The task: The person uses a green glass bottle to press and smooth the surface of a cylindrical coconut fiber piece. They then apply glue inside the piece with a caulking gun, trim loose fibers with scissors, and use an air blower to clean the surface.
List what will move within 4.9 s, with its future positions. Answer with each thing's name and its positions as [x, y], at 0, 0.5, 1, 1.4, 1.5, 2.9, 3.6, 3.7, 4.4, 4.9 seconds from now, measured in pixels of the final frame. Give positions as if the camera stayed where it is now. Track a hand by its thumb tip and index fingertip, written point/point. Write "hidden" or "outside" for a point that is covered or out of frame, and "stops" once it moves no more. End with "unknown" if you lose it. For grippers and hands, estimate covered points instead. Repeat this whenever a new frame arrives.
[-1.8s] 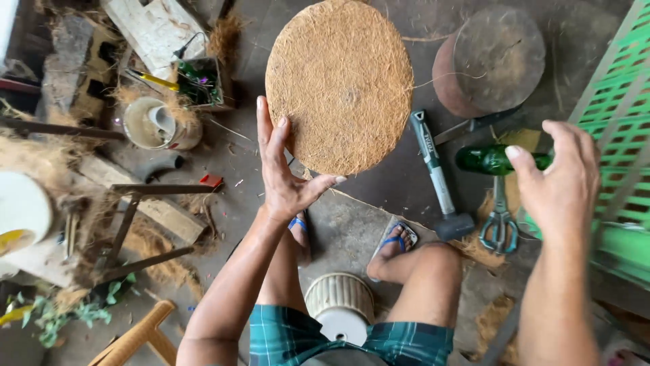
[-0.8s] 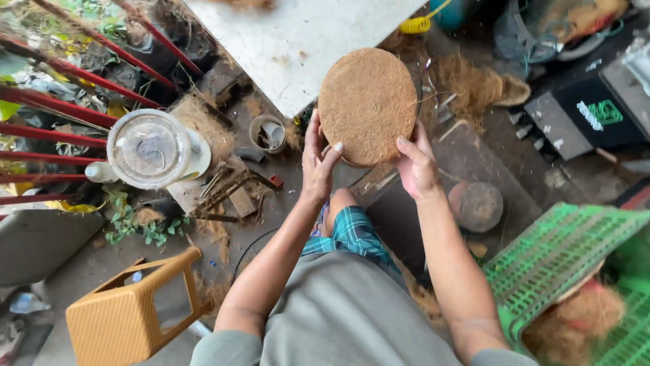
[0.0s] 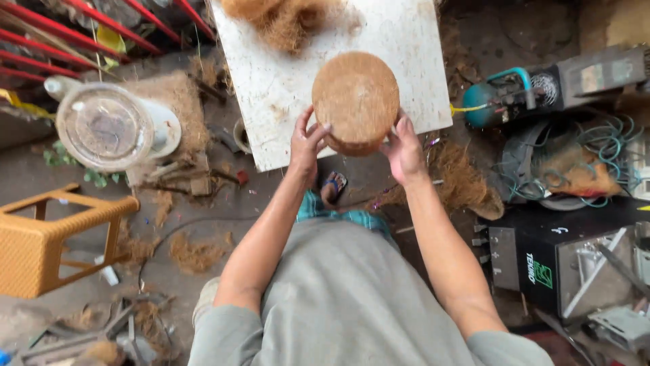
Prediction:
cylindrical coconut fiber pot: [355, 103] [357, 74] [373, 74] stops
left hand: [330, 123]/[311, 102] [339, 103]/[315, 79] [366, 103]/[336, 90] [373, 106]/[348, 96] [374, 103]/[351, 91] [374, 111]/[365, 89] [368, 103]/[353, 82] [372, 102]/[354, 80] [394, 104]/[357, 75] [394, 98]/[356, 74]
right hand: [402, 111]/[393, 95] [416, 73]/[394, 71] [421, 66]/[415, 66] [431, 60]/[424, 60] [427, 59]/[420, 56] [422, 78]/[422, 61] [432, 70]/[431, 52] [432, 69]/[432, 51] [396, 98]/[417, 44] [406, 82]/[429, 37]

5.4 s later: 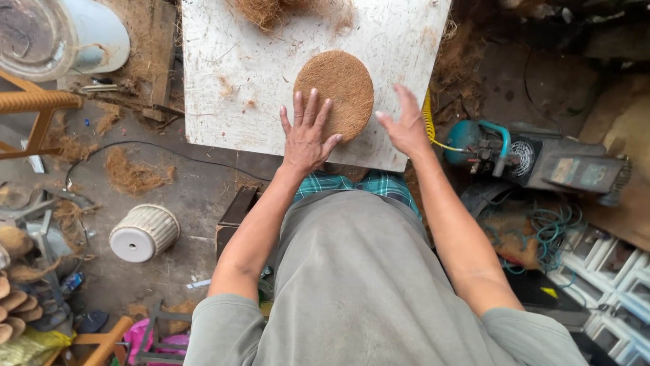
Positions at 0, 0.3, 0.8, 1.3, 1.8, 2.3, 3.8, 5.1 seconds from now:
cylindrical coconut fiber pot: [334, 96] [337, 95] [336, 94] [353, 92] [356, 95] [358, 92] outside outside
left hand: [342, 135]/[331, 100] [348, 125]/[328, 95] [311, 133]/[297, 119] [328, 135]/[325, 126] [326, 130]/[310, 116] [339, 123]/[319, 117] outside/[315, 5] outside
right hand: [377, 117]/[394, 87] [390, 114]/[397, 85] [413, 80]/[408, 67] [390, 74]/[386, 60] [409, 97]/[405, 83] [408, 83]/[404, 78] unknown

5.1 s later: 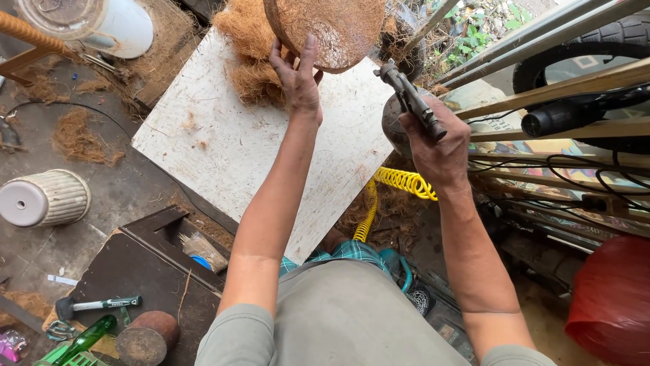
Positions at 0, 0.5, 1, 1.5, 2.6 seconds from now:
cylindrical coconut fiber pot: [326, 25] [326, 32] [323, 54] [329, 65] [328, 74]
metal spray gun with yellow coiled hose: [408, 107] [425, 91] [419, 110] [394, 138] [407, 142]
left hand: [312, 41]/[281, 35] [310, 51]/[280, 40] [296, 73]/[309, 78] [297, 86]/[317, 92] [308, 93]/[320, 98]
right hand: [403, 116]/[411, 97] [417, 92]/[427, 89] [415, 118]/[421, 110] [383, 152]/[390, 129] [397, 148]/[400, 136]

